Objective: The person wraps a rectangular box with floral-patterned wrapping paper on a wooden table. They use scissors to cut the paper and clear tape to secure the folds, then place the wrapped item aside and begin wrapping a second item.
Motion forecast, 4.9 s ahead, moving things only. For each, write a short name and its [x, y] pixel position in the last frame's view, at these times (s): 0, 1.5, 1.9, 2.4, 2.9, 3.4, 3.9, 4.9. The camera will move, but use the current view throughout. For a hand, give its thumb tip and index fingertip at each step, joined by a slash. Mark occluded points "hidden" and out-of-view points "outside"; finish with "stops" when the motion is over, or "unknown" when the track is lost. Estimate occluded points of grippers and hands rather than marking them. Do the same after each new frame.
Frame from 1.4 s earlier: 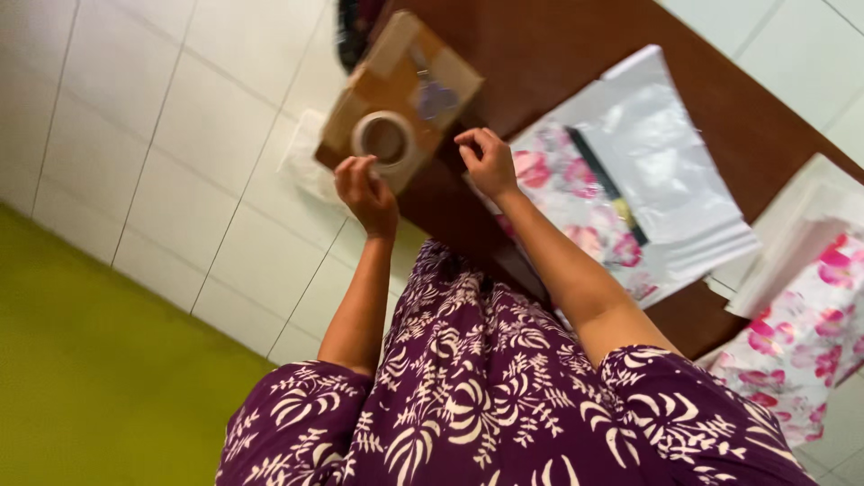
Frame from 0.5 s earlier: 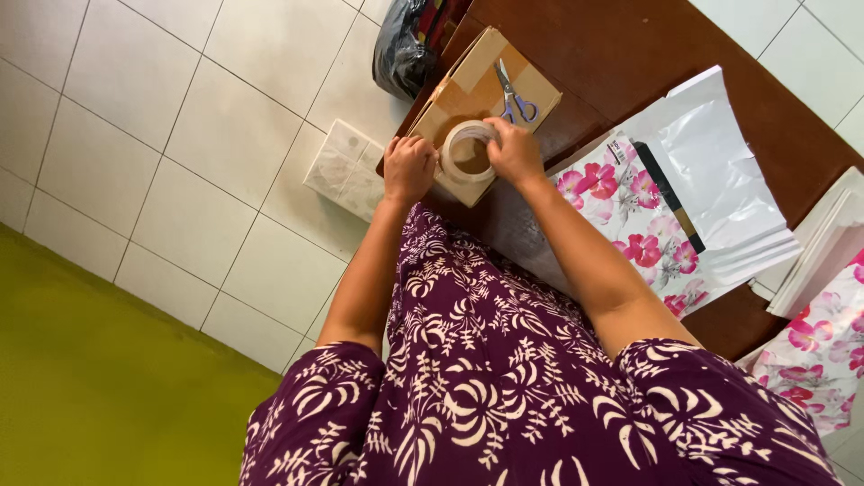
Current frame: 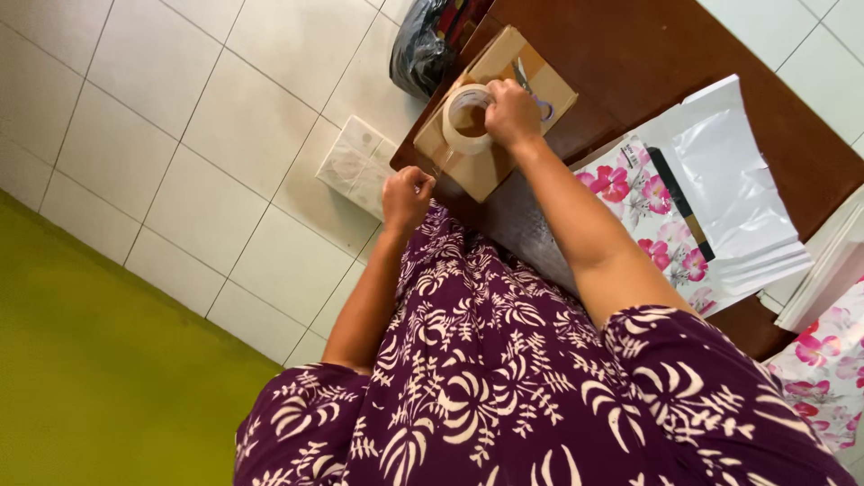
roll of clear tape: [468, 117] [449, 148] stops
purple-handled scissors: [528, 89] [531, 96] [530, 117] [485, 191] [446, 185] [443, 183] [448, 179] [462, 190]
left hand: [433, 179]/[427, 183] [423, 173]/[436, 175] [436, 175]/[433, 174] [442, 173]/[430, 173] [441, 175]/[437, 170] [443, 173]/[443, 161] stops
right hand: [493, 102]/[488, 90] [534, 110]/[546, 108] [545, 121]/[560, 110] [506, 183]/[510, 184] [455, 162]/[483, 192] [451, 161]/[475, 189] [458, 168]/[473, 185] [469, 172]/[479, 209]

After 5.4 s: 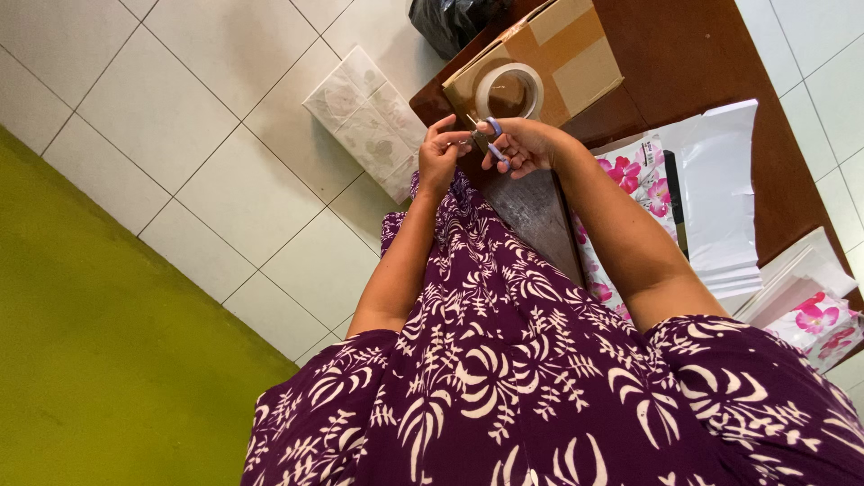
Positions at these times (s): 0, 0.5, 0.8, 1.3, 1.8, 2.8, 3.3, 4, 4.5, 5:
purple-handled scissors: [487, 139] [488, 144] [488, 154] [472, 145] [481, 183] [547, 67] stops
floral wrapping paper sheet: [661, 209] [661, 209] [661, 209] [661, 209] [661, 209] [661, 209] [661, 209] [630, 241] [616, 239] [646, 254]
piece of clear tape: [460, 142] [459, 144] [457, 137] [446, 147] [434, 135] [588, 127] [726, 234] [749, 184] [758, 166] [732, 193]
left hand: [455, 142]/[467, 135] [452, 146]/[465, 138] [449, 147]/[458, 139] [447, 147]/[455, 139] [425, 135]/[426, 117] [551, 141]/[578, 119] [638, 132]/[648, 89] [616, 208]/[627, 209] [612, 202]/[614, 204] [665, 159]/[695, 153]
right hand: [482, 123]/[489, 166] [480, 139]/[489, 165] [486, 143]/[489, 177] [466, 138]/[471, 168] [491, 196]/[491, 181] [592, 130]/[587, 134] [729, 228]/[724, 232] [664, 256]/[714, 249] [709, 200]/[764, 170] [693, 232]/[747, 212]

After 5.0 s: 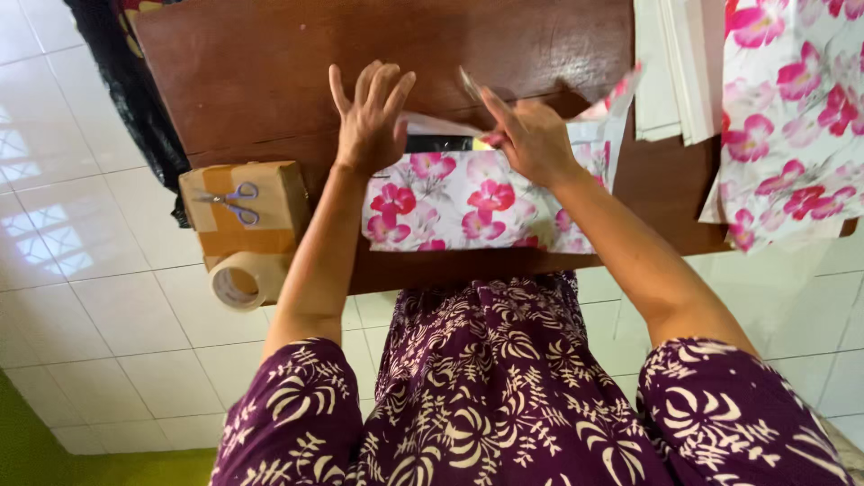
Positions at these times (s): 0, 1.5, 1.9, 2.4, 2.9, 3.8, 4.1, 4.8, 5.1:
floral wrapping paper sheet: [489, 189] [513, 175] [510, 171] [503, 170] [501, 173] [505, 168] stops
piece of clear tape: [468, 84] [514, 160] hidden hidden hidden [513, 172] [500, 185] hidden hidden
left hand: [395, 124]/[404, 94] [391, 147]/[390, 132] [472, 217]/[485, 182] [467, 215]/[482, 182] [467, 214]/[482, 179] [470, 205]/[468, 183] [467, 203]/[468, 180] [464, 198]/[483, 176] [459, 202]/[486, 174]
right hand: [496, 135]/[488, 92] [521, 184]/[516, 159] [574, 133]/[610, 122] [613, 97]/[656, 49] [608, 119]/[643, 75] [521, 167]/[522, 167] [501, 176]/[504, 180] stops

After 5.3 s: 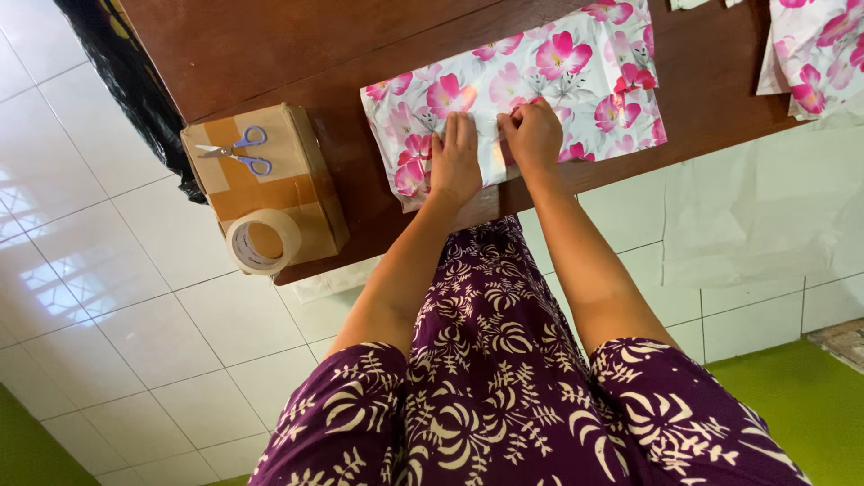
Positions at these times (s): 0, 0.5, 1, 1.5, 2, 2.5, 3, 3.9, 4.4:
roll of clear tape: [263, 242] [263, 242] [263, 242] [263, 242] [263, 242] [263, 242] [263, 242] [425, 223] [454, 202]
floral wrapping paper sheet: [510, 105] [508, 106] [510, 116] [512, 111] [512, 113] [518, 80] [539, 58] outside outside
left hand: [469, 158]/[479, 118] [467, 162]/[485, 121] [470, 166]/[489, 125] [474, 170]/[473, 126] [494, 192]/[492, 141] [471, 137]/[490, 99] [477, 165]/[451, 135] [438, 198]/[430, 200] [453, 218]/[452, 220]
right hand: [498, 117]/[516, 124] [524, 113]/[543, 111] [492, 184]/[501, 144] [510, 177]/[522, 135] [511, 166]/[511, 133] [496, 151]/[521, 95] [511, 149]/[505, 123] [455, 178]/[446, 174] [456, 188]/[449, 166]

